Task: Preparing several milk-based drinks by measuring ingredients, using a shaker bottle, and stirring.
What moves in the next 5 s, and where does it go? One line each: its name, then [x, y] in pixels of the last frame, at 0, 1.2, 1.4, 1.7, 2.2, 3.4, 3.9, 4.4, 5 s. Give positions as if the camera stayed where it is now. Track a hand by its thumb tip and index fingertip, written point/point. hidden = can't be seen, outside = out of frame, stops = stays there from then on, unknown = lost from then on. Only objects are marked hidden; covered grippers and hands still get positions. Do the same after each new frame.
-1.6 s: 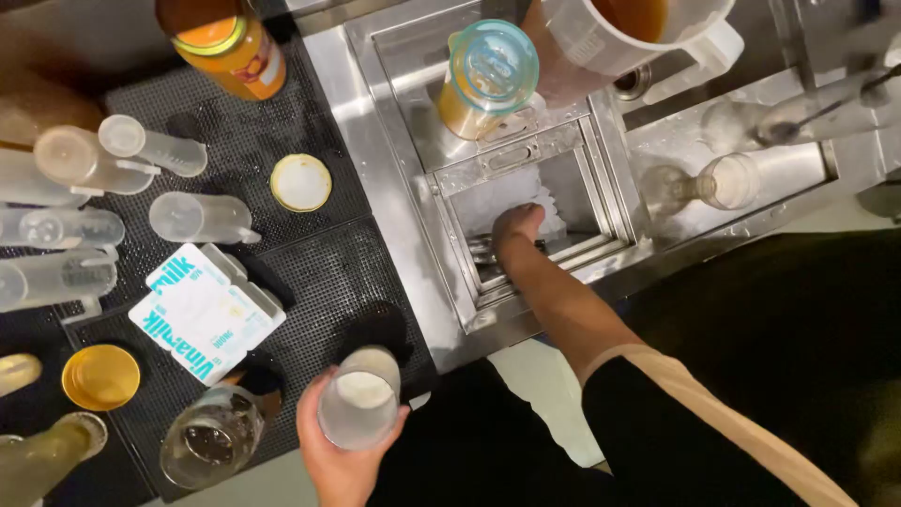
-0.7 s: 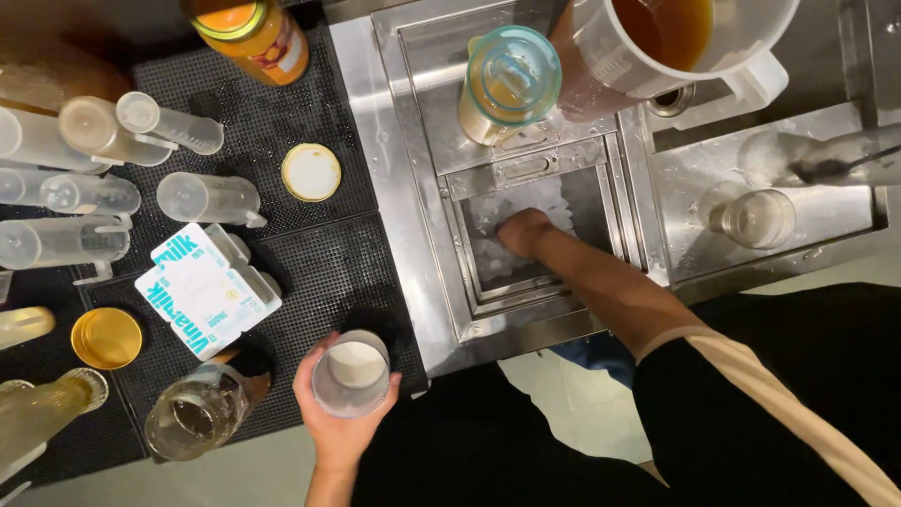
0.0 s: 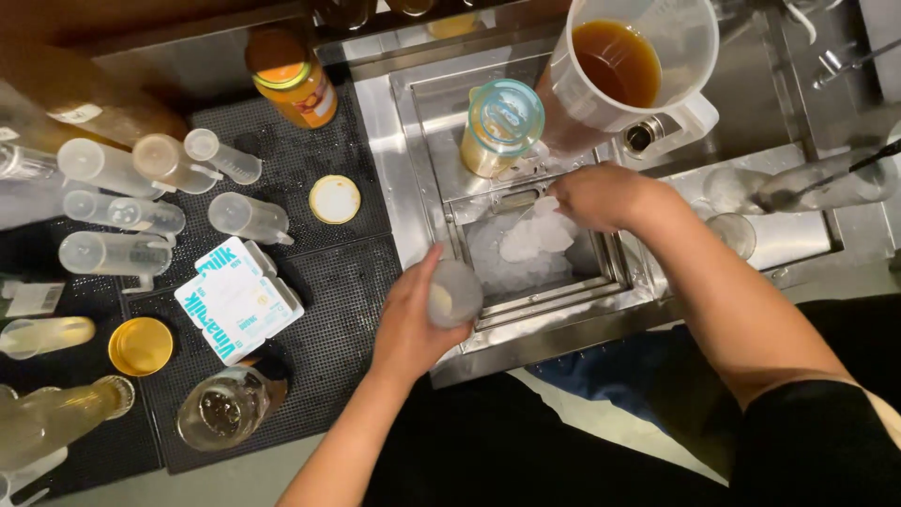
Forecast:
translucent plastic shaker cup: [452, 293] outside outside outside outside hidden hidden outside outside
left hand: [466, 323]/[432, 243] outside outside outside outside unknown
right hand: [560, 210]/[558, 201] [350, 375]/[367, 374] outside outside outside unknown

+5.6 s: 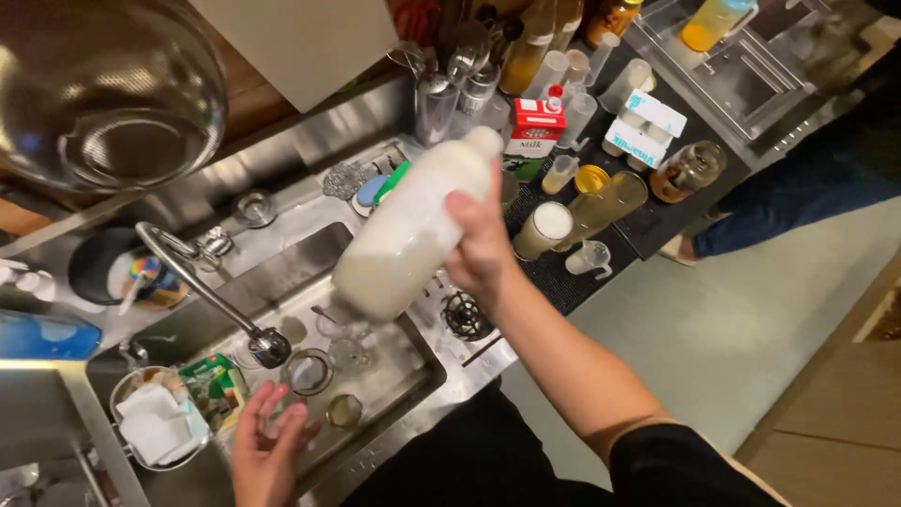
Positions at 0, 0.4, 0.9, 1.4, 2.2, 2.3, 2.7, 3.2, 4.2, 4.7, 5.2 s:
translucent plastic shaker cup: [403, 242] [333, 392] [348, 389] [366, 363] [488, 350] [459, 354] [391, 384] [352, 387] [673, 238] [656, 205] [653, 203]
translucent shaker strainer lid: [465, 161] [324, 324] [319, 391] [343, 354] [515, 333] [486, 333] [384, 344] [414, 296] [454, 273] stops
small translucent shaker cap: [483, 142] [308, 312] [292, 410] [234, 386] [426, 299] [426, 299] [426, 299] hidden hidden hidden hidden
left hand: [301, 414]/[274, 385] [352, 453]/[314, 375] [332, 412]/[281, 353] [270, 366]/[251, 364] [452, 368]/[433, 308] [470, 406]/[437, 324] [413, 432]/[398, 348] [374, 413]/[326, 364] [499, 334]/[471, 284] [410, 378]/[379, 362] [410, 391]/[385, 374]
right hand: [429, 239]/[445, 163] [336, 400]/[329, 277] [364, 419]/[330, 350] [371, 400]/[362, 328] [478, 381]/[524, 313] [455, 388]/[497, 310] [398, 415]/[374, 320] [426, 327]/[421, 262] [638, 270]/[670, 216] [661, 242]/[668, 181] [662, 238]/[663, 177]

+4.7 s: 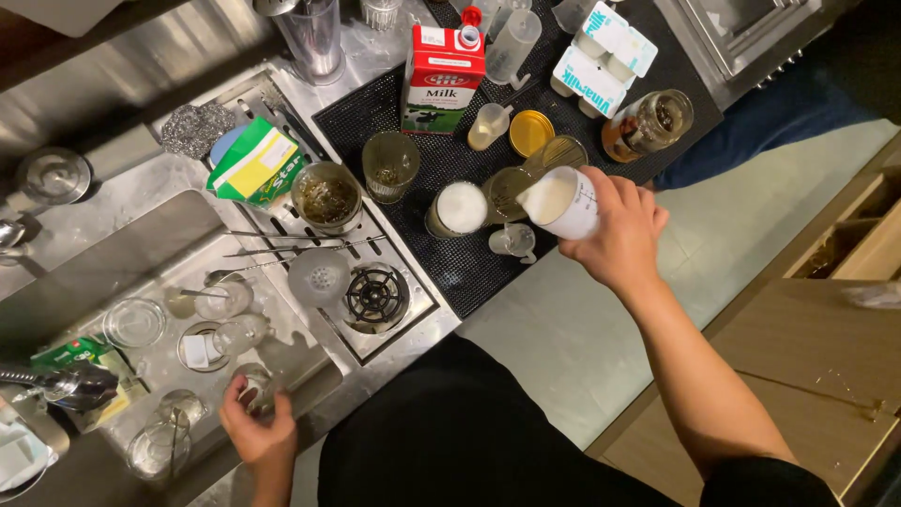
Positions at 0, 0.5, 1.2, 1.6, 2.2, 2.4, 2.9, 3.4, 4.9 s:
translucent plastic shaker cup: [566, 203] [562, 201] [563, 201] [563, 199] [566, 196] [567, 195] [584, 179] [604, 208] [473, 293]
metal tongs: [275, 244] [275, 244] [275, 244] [275, 244] [275, 244] [275, 244] [275, 244] [275, 244] [240, 257]
left hand: [282, 390]/[240, 377] [282, 404]/[250, 388] [287, 407]/[259, 390] [288, 408]/[260, 391] [286, 410]/[259, 393] [285, 410]/[258, 392] [289, 409]/[263, 392] [256, 320]/[247, 308] [196, 280]/[202, 261]
right hand: [567, 249]/[583, 174] [569, 244]/[576, 169] [571, 244]/[574, 167] [571, 243]/[573, 165] [576, 229]/[571, 161] [576, 225]/[570, 160] [587, 194]/[549, 161] [570, 255]/[601, 185] [474, 385]/[468, 378]

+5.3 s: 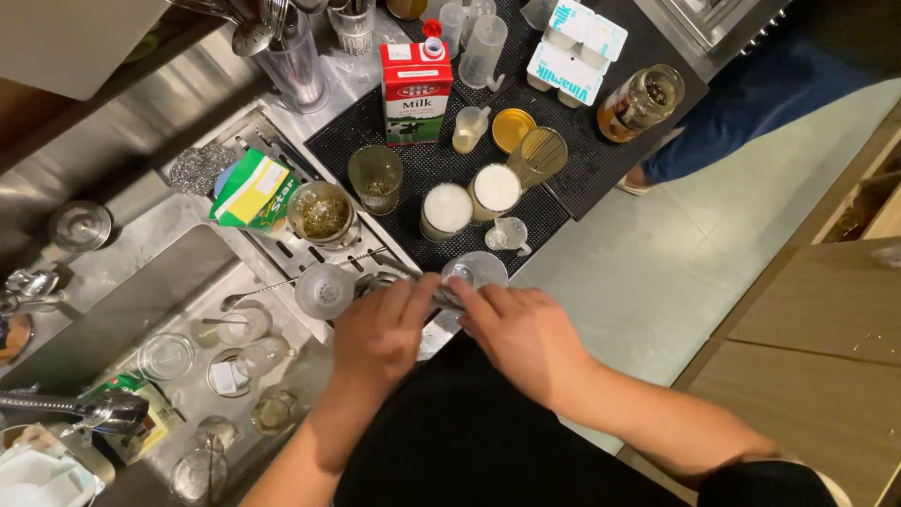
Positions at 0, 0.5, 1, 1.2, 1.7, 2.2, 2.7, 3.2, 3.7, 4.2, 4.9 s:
metal tongs: [415, 282] [551, 194] [550, 184] [557, 179] [391, 296] [555, 166] [538, 170] [542, 189] [539, 187] [478, 217] [265, 268]
left hand: [412, 305]/[426, 274] [393, 310]/[380, 292] [391, 349]/[382, 337] [385, 355]/[377, 342] [380, 384]/[373, 372] [385, 380]/[379, 367] [382, 383]/[376, 370] [379, 388]/[375, 375] [378, 390]/[372, 377] [363, 400]/[353, 384] [243, 292]/[233, 276]
right hand: [464, 331]/[454, 280] [579, 215]/[575, 192] [584, 202]/[577, 182] [594, 199]/[587, 178] [432, 313]/[421, 282] [555, 209]/[541, 206] [544, 212]/[538, 203] [574, 206]/[569, 186] [572, 200]/[563, 184] [495, 255]/[485, 228] [366, 392]/[353, 351]

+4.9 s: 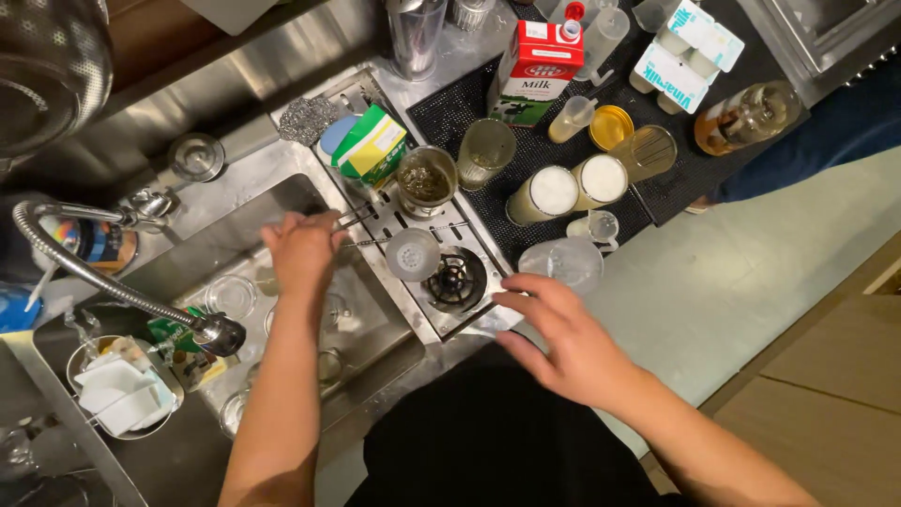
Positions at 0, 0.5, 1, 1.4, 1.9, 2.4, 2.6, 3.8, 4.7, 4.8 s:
metal tongs: [352, 218] [380, 199] [336, 225] stops
small metal spoon: hidden hidden hidden hidden [277, 323] [249, 354] [238, 348] hidden hidden hidden
left hand: [345, 234]/[337, 217] [378, 214]/[369, 194] [429, 206]/[421, 128] [428, 210]/[420, 134] [89, 327]/[58, 342] [177, 236]/[158, 201] [217, 279]/[200, 251] [120, 268]/[115, 265] [456, 225]/[386, 195] [458, 226]/[385, 195]
right hand: [502, 338]/[497, 296] [492, 288]/[492, 255] [427, 205]/[445, 167] [445, 230]/[457, 175] [296, 344]/[300, 320] [258, 380]/[254, 351] [253, 363]/[255, 348] [735, 129]/[742, 138] [606, 120]/[597, 88] [606, 117]/[601, 87]

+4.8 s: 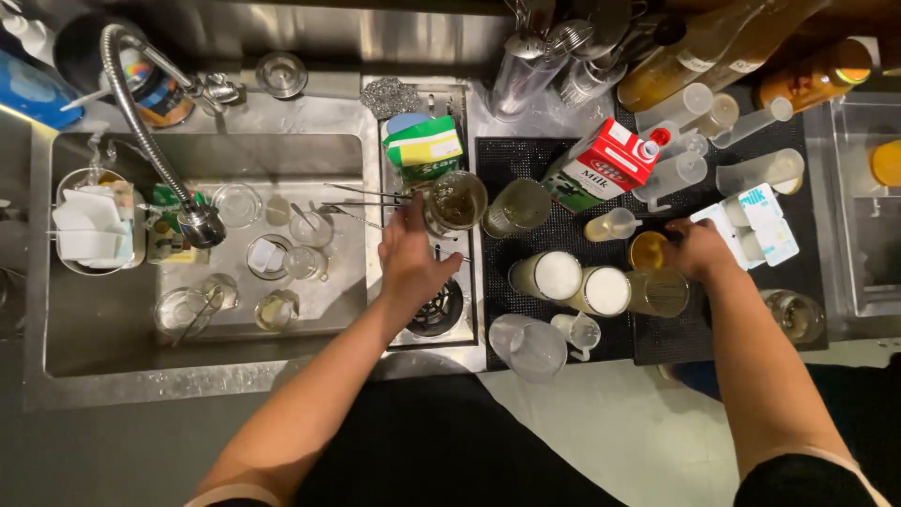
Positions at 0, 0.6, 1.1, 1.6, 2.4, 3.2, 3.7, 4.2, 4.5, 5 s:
gold jar lid: [650, 251] [704, 246] [439, 199] [437, 206] [437, 208] [536, 113] [556, 115] [595, 133] stops
glass jar of passion fruit pulp: [455, 203] [455, 203] [453, 218] [444, 222] [445, 221] [515, 133] [538, 133] [570, 153] stops
Vinamilk yogurt pack: [748, 228] [748, 228] [748, 228] [748, 228] [748, 228] [748, 228] [748, 228] [765, 253] [762, 246] [737, 252]
left hand: [460, 262]/[416, 196] [432, 275]/[390, 216] [459, 246]/[425, 185] [456, 245]/[426, 183] [465, 235]/[439, 182] [541, 170]/[517, 80] [551, 159]/[546, 91] [548, 200]/[531, 98] [559, 327]/[531, 271] [714, 445]/[701, 378]
right hand: [656, 255]/[668, 227] [680, 252]/[715, 218] [449, 236]/[465, 187] [448, 239]/[433, 179] [452, 216]/[411, 189] [567, 216]/[668, 97] outside/[849, 498] [767, 281]/[834, 262] [776, 277]/[824, 250] [758, 284]/[775, 270]

